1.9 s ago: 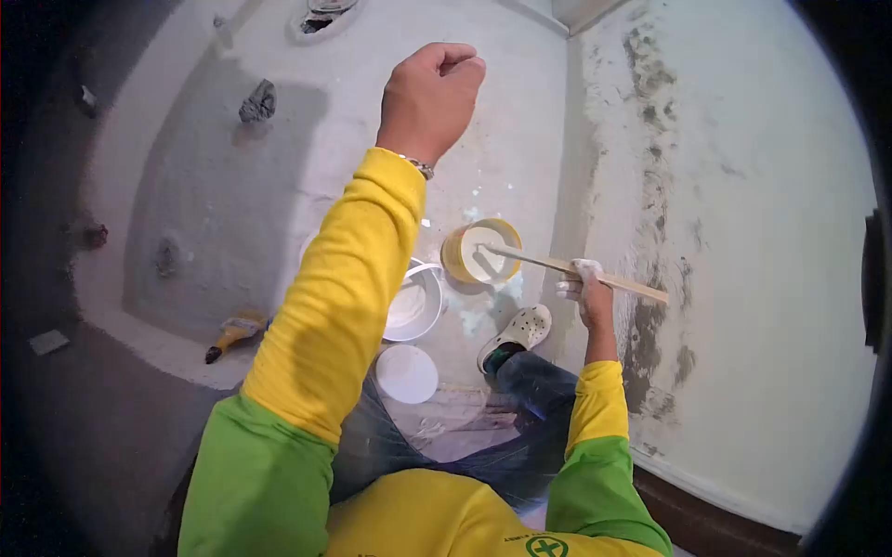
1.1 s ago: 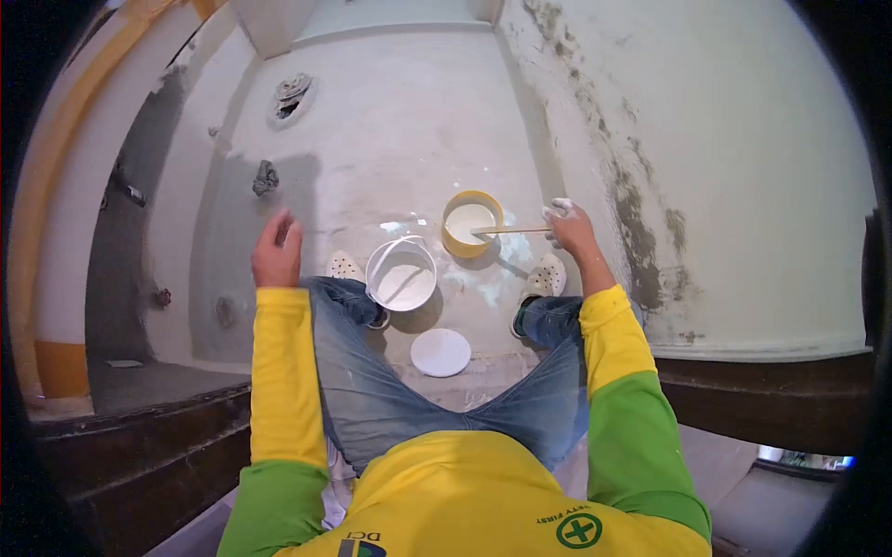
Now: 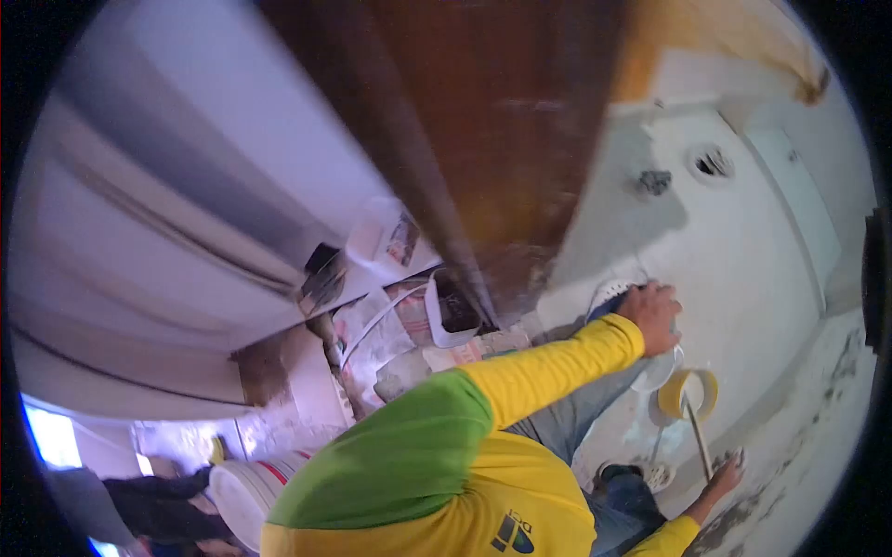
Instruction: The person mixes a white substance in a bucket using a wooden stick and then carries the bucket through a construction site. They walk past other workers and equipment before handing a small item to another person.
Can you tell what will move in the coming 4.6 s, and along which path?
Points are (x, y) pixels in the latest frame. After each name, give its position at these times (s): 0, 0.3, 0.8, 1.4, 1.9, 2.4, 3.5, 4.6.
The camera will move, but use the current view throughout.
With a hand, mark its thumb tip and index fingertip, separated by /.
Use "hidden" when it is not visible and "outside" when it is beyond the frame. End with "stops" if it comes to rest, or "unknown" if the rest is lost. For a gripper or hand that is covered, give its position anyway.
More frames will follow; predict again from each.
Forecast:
white bucket with yellow label: (658, 369) (658, 369) (658, 369) (658, 369) (658, 369) (658, 369) (659, 384) (629, 380)
left hand: (675, 338)/(674, 312) (664, 338)/(664, 315) (636, 489)/(655, 472) unknown
right hand: (738, 454)/(742, 449) (730, 468)/(736, 464) (718, 477)/(728, 472) (730, 485)/(734, 483) (730, 485)/(735, 483) (732, 481)/(734, 477) (733, 447)/(732, 444) (746, 446)/(743, 441)

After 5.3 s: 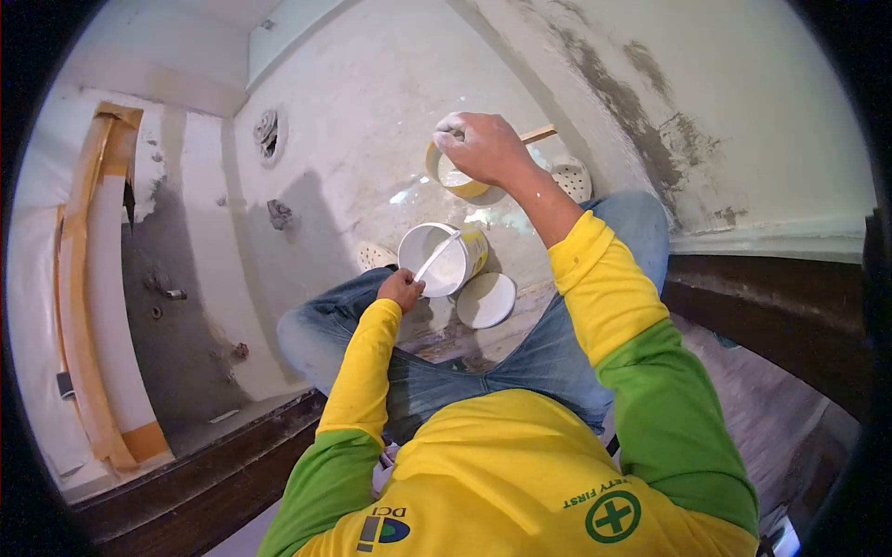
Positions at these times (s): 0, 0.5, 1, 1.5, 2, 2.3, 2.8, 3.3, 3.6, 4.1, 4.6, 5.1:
white bucket with yellow label: (440, 259) (438, 256) (418, 237) (417, 238) (422, 234) (419, 236) (417, 247) (409, 244) stops
left hand: (421, 285)/(411, 283) (393, 248)/(388, 246) (362, 252)/(362, 252) (360, 251)/(361, 253) (367, 249)/(367, 251) (366, 251)/(365, 253) (383, 250)/(378, 248) (325, 199)/(328, 202) (310, 170)/(316, 171) (267, 162)/(280, 162) (263, 157)/(276, 154) (259, 163)/(270, 159)
right hand: (441, 135)/(445, 132) (452, 134)/(454, 131) (450, 136)/(451, 133) (445, 136)/(448, 132) (455, 120)/(458, 117) (482, 90)/(483, 87) (472, 91)/(474, 89) (447, 135)/(455, 130) (407, 232)/(413, 227) (399, 246)/(405, 240) (425, 267)/(429, 264) (420, 257)/(425, 250)

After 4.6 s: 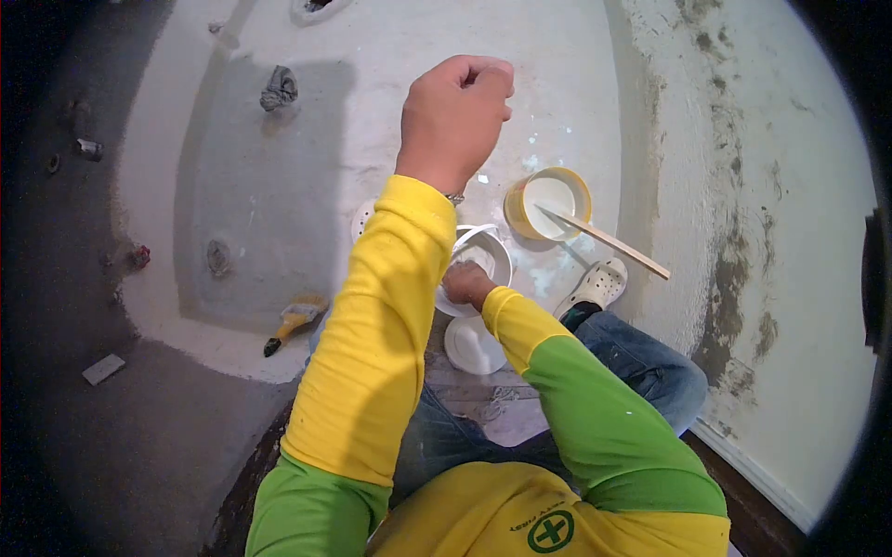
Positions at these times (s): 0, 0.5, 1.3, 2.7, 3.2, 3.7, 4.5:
left hand: (505, 71)/(508, 81) (485, 69)/(489, 76) (504, 75)/(503, 81) (508, 74)/(507, 77) (508, 77)/(513, 84) (505, 75)/(510, 83) (501, 64)/(504, 79)
right hand: (450, 287)/(451, 283) (449, 272)/(454, 265) (428, 251)/(422, 258) (496, 245)/(479, 247) (560, 201)/(551, 201) (553, 185)/(546, 188) (559, 193)/(562, 187)

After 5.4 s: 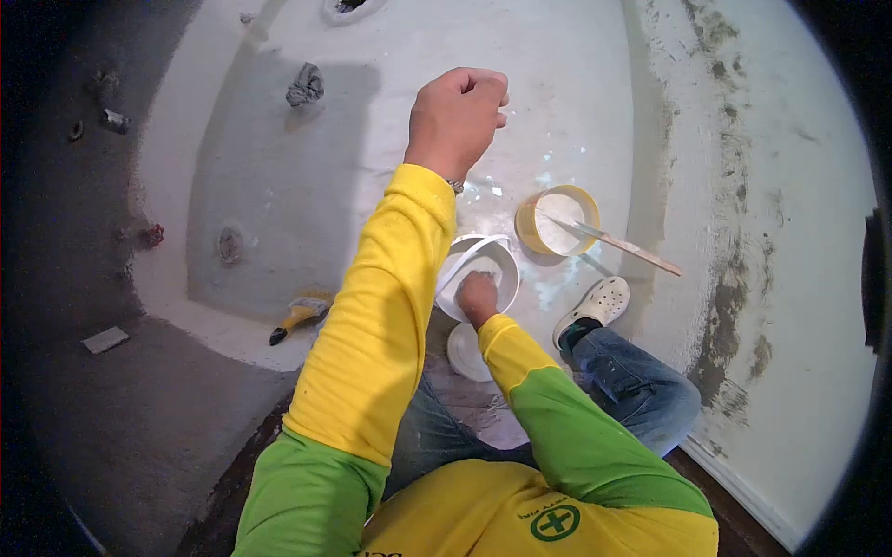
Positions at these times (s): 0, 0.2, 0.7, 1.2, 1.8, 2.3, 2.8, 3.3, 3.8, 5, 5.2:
wooden stirring stick: (613, 240) (613, 240) (613, 240) (613, 240) (613, 240) (613, 240) (613, 240) (613, 240) (601, 232) (599, 225) (593, 222)
left hand: (498, 84)/(500, 85) (502, 81)/(505, 83) (497, 85)/(499, 87) (517, 85)/(518, 88) (527, 82)/(530, 88) (530, 82)/(535, 90) (532, 84)/(533, 89) (537, 81)/(537, 85) (542, 80)/(546, 91) (559, 83)/(553, 93) (560, 86)/(553, 93)
right hand: (462, 285)/(468, 284) (450, 281)/(455, 283) (452, 250)/(461, 247) (436, 281)/(437, 277) (478, 265)/(468, 271) (569, 224)/(562, 226) (568, 216)/(569, 211) (603, 229)/(601, 234) (593, 222)/(591, 222) (593, 217)/(591, 210) (591, 212)/(588, 206)

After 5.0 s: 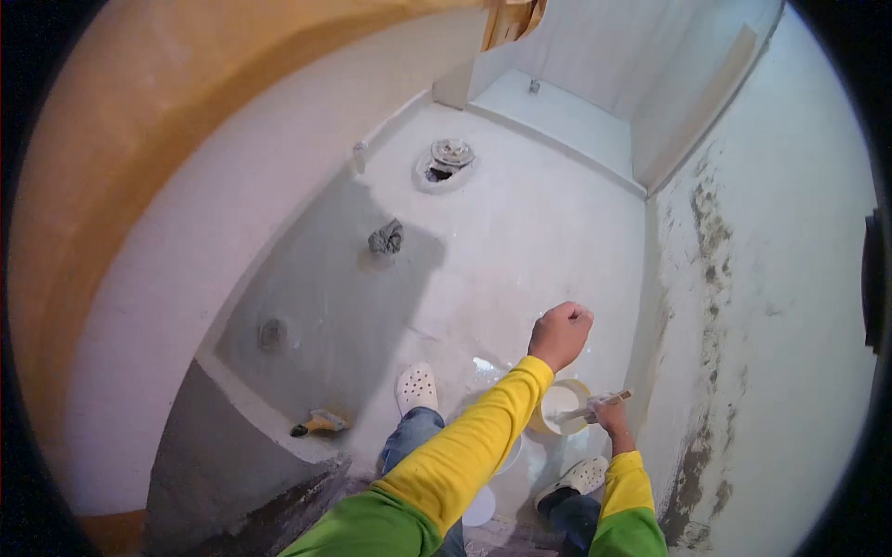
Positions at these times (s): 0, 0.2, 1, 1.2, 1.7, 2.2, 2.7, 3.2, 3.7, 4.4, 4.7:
wooden stirring stick: (592, 408) (588, 406) (596, 407) (602, 393) (606, 387) (587, 394) (601, 401) (612, 419) (622, 394) stops
round white lid: (478, 505) (478, 505) (478, 505) (478, 505) (478, 505) (478, 505) (478, 505) (478, 505) (482, 505) (477, 495) (513, 487)
left hand: (588, 313)/(582, 317) (588, 314)/(582, 317) (585, 313)/(582, 315) (583, 312)/(579, 316) (583, 314)/(583, 318) (587, 315)/(586, 321) (584, 316)/(582, 320) (584, 354)/(579, 355) (468, 529)/(466, 516) (470, 519)/(467, 516) (512, 516)/(515, 502)
right hand: (588, 403)/(587, 398) (587, 399)/(586, 395) (592, 400)/(592, 397) (606, 380)/(614, 378) (616, 373)/(612, 376) (590, 384)/(592, 380) (601, 387)/(599, 389) (625, 416)/(630, 415) (692, 434)/(695, 428) (709, 427)/(706, 420) (714, 422)/(710, 414)

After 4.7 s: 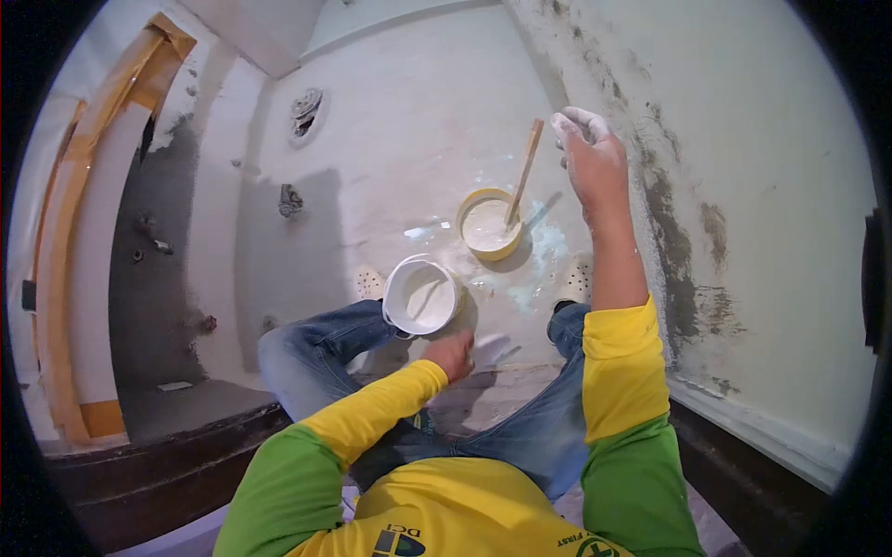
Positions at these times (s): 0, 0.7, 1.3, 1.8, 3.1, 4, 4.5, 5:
white bucket with yellow label: (422, 297) (422, 297) (422, 297) (422, 297) (426, 301) outside hidden outside
round white lid: (457, 329) (421, 298) (421, 305) (419, 294) (419, 295) (377, 547) hidden outside
left hand: (464, 360)/(465, 343) (391, 318)/(385, 317) (432, 342)/(433, 327) (440, 333)/(442, 293) (418, 293)/(406, 286) unknown
right hand: (562, 123)/(571, 120) (553, 122)/(560, 118) (557, 125)/(561, 123) (562, 128)/(566, 126) (465, 257)/(474, 246) outside unknown

